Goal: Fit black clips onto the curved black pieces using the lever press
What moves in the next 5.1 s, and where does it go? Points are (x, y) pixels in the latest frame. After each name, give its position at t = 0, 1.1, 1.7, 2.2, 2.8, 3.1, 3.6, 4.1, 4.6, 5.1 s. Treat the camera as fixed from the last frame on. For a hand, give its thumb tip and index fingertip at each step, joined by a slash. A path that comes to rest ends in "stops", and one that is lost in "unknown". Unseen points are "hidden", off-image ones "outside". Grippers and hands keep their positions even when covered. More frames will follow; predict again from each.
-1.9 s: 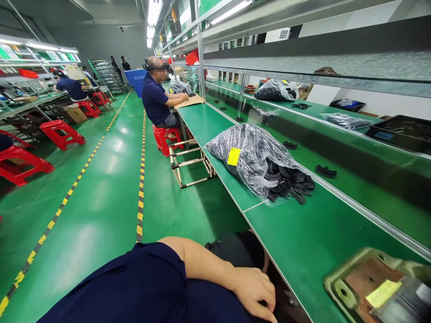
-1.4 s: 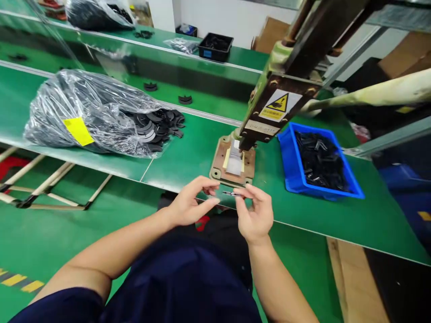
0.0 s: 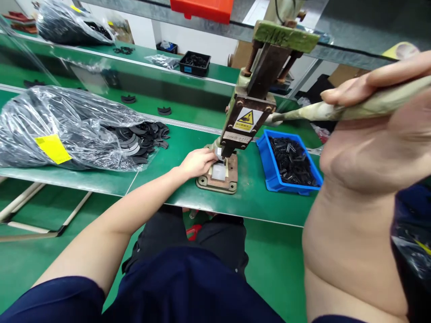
curved black piece: hidden hidden (169, 135) (179, 156) (174, 162) (174, 161) (218, 155) (222, 158) stops
left hand: (214, 161)/(217, 160) (169, 135)/(166, 131) (173, 144)/(168, 138) (182, 156)/(179, 153) (173, 163)/(170, 164) (171, 165)/(167, 166) (218, 154)/(207, 158) (225, 158)/(213, 161) stops

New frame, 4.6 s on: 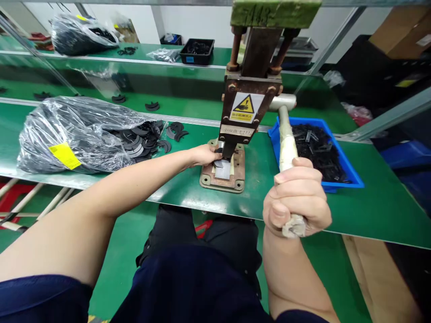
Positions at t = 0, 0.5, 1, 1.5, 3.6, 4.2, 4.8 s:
tape-wrapped press lever: (288, 151) (287, 150) (287, 150) (286, 149) (358, 79) (392, 61) (392, 61)
small black clip: (226, 160) (226, 160) (226, 160) (226, 160) (220, 158) (210, 196) (209, 197)
curved black piece: (219, 157) (217, 158) (217, 156) (217, 157) (213, 157) (190, 205) (192, 203)
curved black piece: (181, 135) (181, 135) (181, 135) (183, 132) (208, 155) (186, 187) (191, 196)
left hand: (230, 158)/(221, 160) (228, 156)/(217, 160) (229, 153)/(221, 160) (185, 132)/(183, 130) (220, 155)/(213, 161) (208, 189)/(201, 195) (206, 181)/(197, 182)

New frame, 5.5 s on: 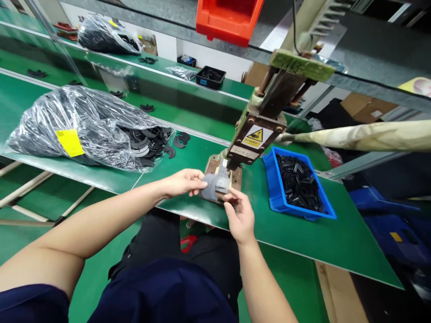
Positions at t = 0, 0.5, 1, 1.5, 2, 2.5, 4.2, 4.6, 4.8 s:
tape-wrapped press lever: (364, 137) (364, 137) (364, 137) (364, 137) (364, 137) (364, 137) (364, 137) (342, 152) (326, 162)
small black clip: (220, 190) (211, 121) (195, 127) stops
curved black piece: (221, 184) (211, 119) (195, 127) stops
curved black piece: (209, 186) (209, 118) (194, 126) stops
small black clip: hidden hidden hidden hidden (295, 183) (280, 193) (219, 172) (223, 173) (224, 174)
left hand: (209, 181)/(201, 182) (209, 128)/(207, 130) (190, 153)/(189, 147) (191, 166)/(189, 161) (191, 165)/(188, 163) (190, 163)/(189, 159) (212, 174)/(215, 173) (217, 173)/(222, 173) (217, 174)/(221, 175)
right hand: (228, 204)/(231, 192) (243, 203)/(244, 198) (245, 204)/(245, 200) (300, 182)/(307, 182) (293, 180)/(301, 180) (283, 198)/(283, 194) (330, 189)/(339, 170) unknown

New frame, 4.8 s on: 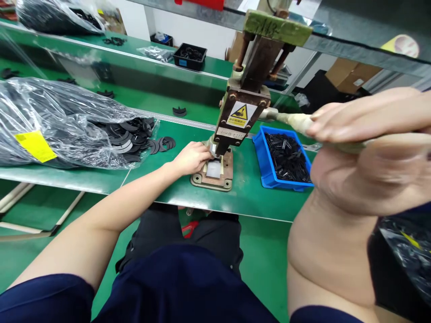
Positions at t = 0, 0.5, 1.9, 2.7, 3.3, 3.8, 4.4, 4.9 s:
tape-wrapped press lever: (310, 126) (272, 150) stops
curved black piece: hidden hidden (154, 144) (199, 146) (210, 156) (211, 156) (213, 159) (213, 159)
curved black piece: (168, 143) (168, 143) (168, 143) (168, 143) (168, 143) (168, 143) (168, 140) (177, 142)
left hand: (207, 159)/(212, 160) (210, 159)/(214, 160) (148, 148)/(159, 143) (200, 150)/(195, 149) (220, 158)/(212, 154) (219, 157)/(213, 158) (170, 148)/(165, 136) (168, 149)/(170, 142)
right hand: (395, 133)/(341, 132) (267, 191)/(269, 196) (260, 196)/(262, 198) (261, 193)/(262, 198) (261, 195)/(261, 198) (264, 195)/(262, 198) (260, 195)/(262, 198) (259, 195)/(261, 198)

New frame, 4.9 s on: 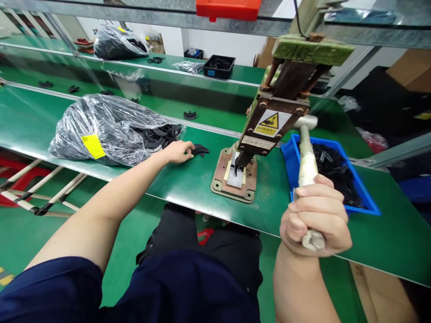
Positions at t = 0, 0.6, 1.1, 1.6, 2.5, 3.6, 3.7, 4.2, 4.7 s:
tape-wrapped press lever: (308, 168) (309, 167) (307, 168) (306, 168) (307, 168) (404, 105) stops
small black clip: (236, 167) (236, 167) (236, 167) (236, 167) (236, 167) (225, 178) (223, 183) (225, 193) (228, 202)
curved black piece: (236, 168) (236, 168) (236, 168) (236, 168) (236, 168) (224, 179) (222, 183) (224, 188) (227, 193)
curved black piece: (200, 149) (209, 152) (223, 151) (229, 159) (229, 163) (211, 176) (208, 180) (217, 187) (219, 204)
left hand: (192, 155)/(194, 149) (207, 157)/(209, 148) (224, 153)/(221, 156) (233, 167)/(227, 162) (235, 167)/(228, 166) (222, 172)/(212, 176) (220, 176)/(210, 180) (220, 191)/(211, 191) (227, 195)/(211, 201)
right hand: (290, 217)/(292, 220) (291, 215)/(293, 219) (295, 218)/(294, 220) (296, 217)/(296, 222) (296, 219)/(299, 225) (262, 178)/(272, 166) (237, 189)/(242, 176) (224, 200)/(227, 196) (226, 208)/(226, 203)

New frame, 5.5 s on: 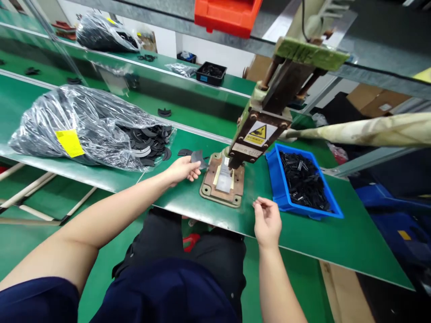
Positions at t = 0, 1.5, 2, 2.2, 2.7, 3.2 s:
small black clip: (203, 167) (196, 122) stops
curved black piece: (199, 161) (196, 121) stops
curved black piece: (196, 159) (196, 120) stops
small black clip: hidden (304, 192) (299, 193) (297, 194) (289, 196) (227, 215)
left hand: (205, 162)/(200, 166) (191, 157)/(189, 151) unknown
right hand: (255, 205)/(256, 200) (303, 196)/(308, 193) unknown

